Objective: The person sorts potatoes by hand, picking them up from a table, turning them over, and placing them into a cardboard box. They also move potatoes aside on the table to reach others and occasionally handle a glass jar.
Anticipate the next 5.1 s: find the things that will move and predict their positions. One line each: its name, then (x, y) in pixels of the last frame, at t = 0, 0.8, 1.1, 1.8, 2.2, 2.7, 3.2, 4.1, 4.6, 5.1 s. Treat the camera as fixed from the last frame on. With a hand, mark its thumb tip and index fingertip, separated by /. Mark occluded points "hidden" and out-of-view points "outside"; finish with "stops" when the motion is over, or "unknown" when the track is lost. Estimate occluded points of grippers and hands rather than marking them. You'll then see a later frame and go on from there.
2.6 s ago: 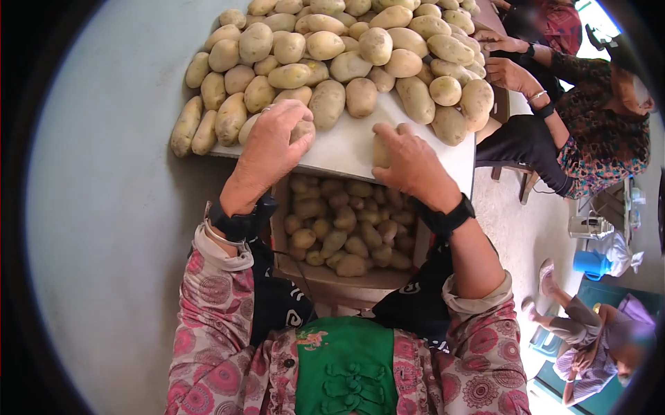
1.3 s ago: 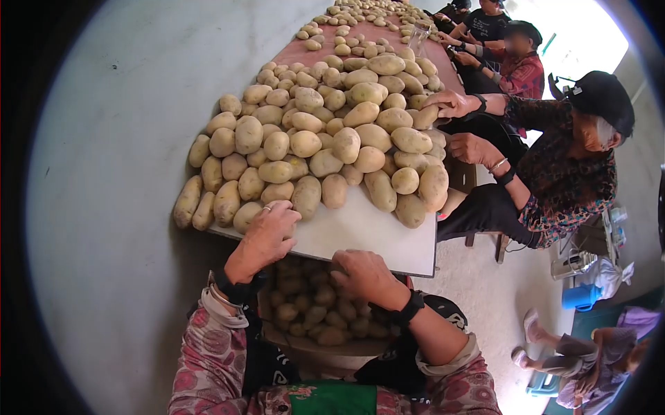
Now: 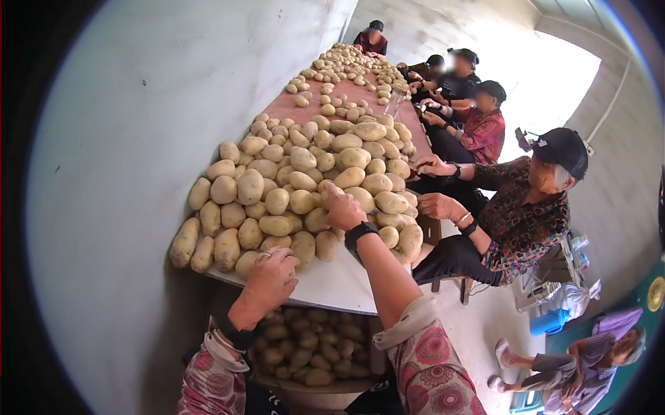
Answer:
oval yellow-tan potato: (330, 197) (357, 241) (346, 256) (348, 265) stops
small tan potato: hidden hidden hidden (375, 312) (387, 337) (387, 337) (392, 327) (399, 366) hidden hidden
left hand: (294, 281)/(296, 264) (297, 281)/(298, 263) (318, 294)/(321, 283) (375, 331)/(376, 282) outside/(427, 407) (295, 328)/(301, 313) (330, 321)/(333, 297) (199, 301)/(197, 289) (224, 320)/(223, 312) (258, 308)/(253, 297)
right hand: (330, 213)/(327, 191) (355, 257)/(357, 224) (351, 276)/(343, 253) (478, 198)/(478, 174) (177, 52)/(198, 28) (505, 207)/(499, 196) (366, 319)/(371, 296) (355, 347)/(355, 331) (365, 324)/(364, 323) (355, 327)/(359, 317)

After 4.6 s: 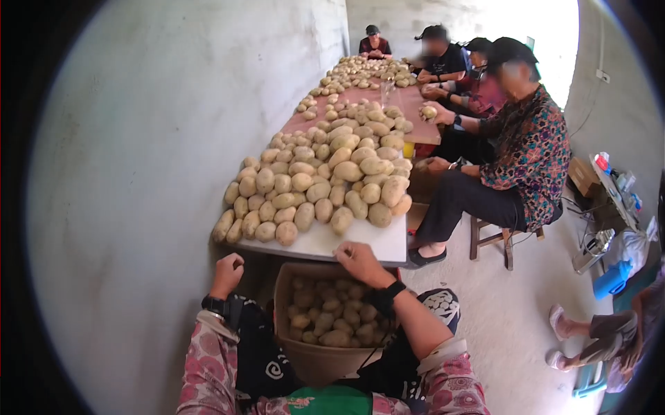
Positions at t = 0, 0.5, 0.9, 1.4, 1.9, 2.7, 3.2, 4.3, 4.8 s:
left hand: (242, 267)/(242, 262) (269, 258)/(266, 252) (269, 257)/(268, 252) (264, 247)/(265, 247) (274, 252)/(273, 248) (215, 279)/(216, 276) (207, 288)/(207, 286) (219, 286)/(219, 282) (219, 286)/(219, 282)
right hand: (336, 253)/(341, 255) (345, 268)/(349, 260) (361, 276)/(362, 263) (401, 268)/(403, 259) (386, 240)/(390, 246) (423, 215)/(413, 217) (397, 215)/(390, 217) stops

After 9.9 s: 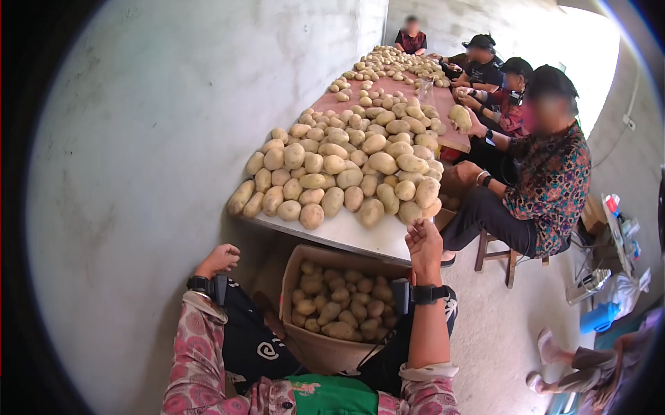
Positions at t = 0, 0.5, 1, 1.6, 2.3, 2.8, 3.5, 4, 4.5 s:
oval yellow-tan potato: (371, 212) (371, 212) (371, 212) (371, 212) (370, 214) (394, 237) (390, 235) (412, 235) (382, 245)
left hand: (238, 258)/(238, 254) (239, 257)/(239, 253) (236, 243)/(237, 240) (307, 215)/(294, 193) (320, 226)/(311, 204) stops
right hand: (427, 220)/(419, 220) (423, 220)/(416, 221) (422, 217)/(416, 218) (398, 213)/(402, 207) (364, 227)/(363, 212) (383, 244)/(388, 230) (380, 246)/(383, 233) (401, 248)/(406, 226) (375, 259)/(376, 235)

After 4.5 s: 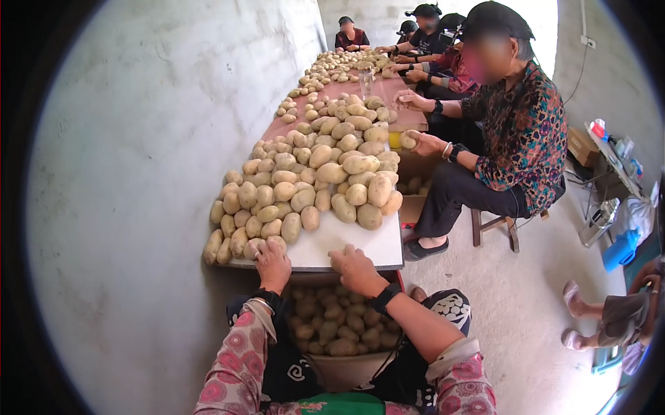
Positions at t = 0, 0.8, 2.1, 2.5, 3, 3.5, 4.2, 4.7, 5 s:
round tan potato: (275, 246) (275, 245) (277, 255) (289, 265) (318, 305) hidden hidden hidden hidden
oval yellow-tan potato: (344, 259) (326, 294) hidden hidden hidden hidden hidden hidden hidden
round pale potato: (253, 249) (253, 249) (253, 249) (253, 249) (253, 249) (251, 249) (253, 248) (255, 247) (304, 282)
left hand: (284, 258)/(270, 240) (283, 260)/(271, 245) (285, 262)/(274, 245) (298, 275)/(287, 256) (325, 317)/(321, 300) (255, 256)/(236, 235) (266, 256)/(241, 241) (265, 255)/(246, 239) (315, 297)/(298, 272)
right hand: (342, 275)/(334, 252) (322, 305)/(311, 291) (384, 213)/(383, 216) (382, 209)/(381, 213) (375, 206)/(372, 210) (367, 207)/(368, 218) (361, 213)/(366, 225) (364, 212)/(368, 222) (368, 213)/(373, 225)

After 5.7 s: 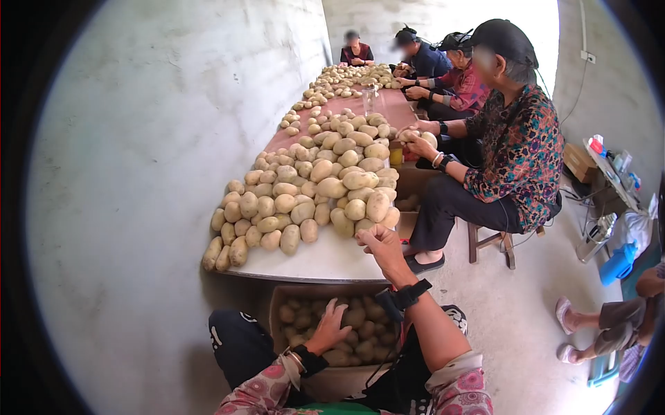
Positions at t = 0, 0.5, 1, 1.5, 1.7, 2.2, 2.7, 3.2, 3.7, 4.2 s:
long greyish potato: (290, 239) (290, 239) (290, 239) (290, 239) (290, 239) (290, 239) (290, 239) (290, 239) (293, 245) (309, 249)
pinkish oval potato: (309, 230) (309, 230) (309, 230) (309, 230) (309, 230) (309, 230) (307, 227) (309, 229) (312, 236) (329, 242)
oblong yellow-green potato: (268, 224) (268, 224) (268, 224) (268, 224) (268, 224) (268, 224) (267, 223) (271, 226) (283, 231) (301, 233)
left hand: (351, 328)/(345, 304) (345, 342)/(345, 325) (350, 348)/(344, 345) (293, 299)/(286, 303) (252, 269)/(245, 275) (247, 249)/(243, 246) (277, 233)/(268, 212) (276, 235)/(269, 213) (285, 247)/(277, 215) (299, 252)/(301, 224)
right hand: (359, 230)/(364, 241) (357, 232)/(361, 242) (352, 231)/(356, 242) (342, 229)/(348, 239) (334, 228)/(339, 238) (293, 241)/(298, 240) (292, 261)/(288, 232) (297, 255)/(293, 225) (290, 258)/(291, 231) (301, 262)/(309, 240)

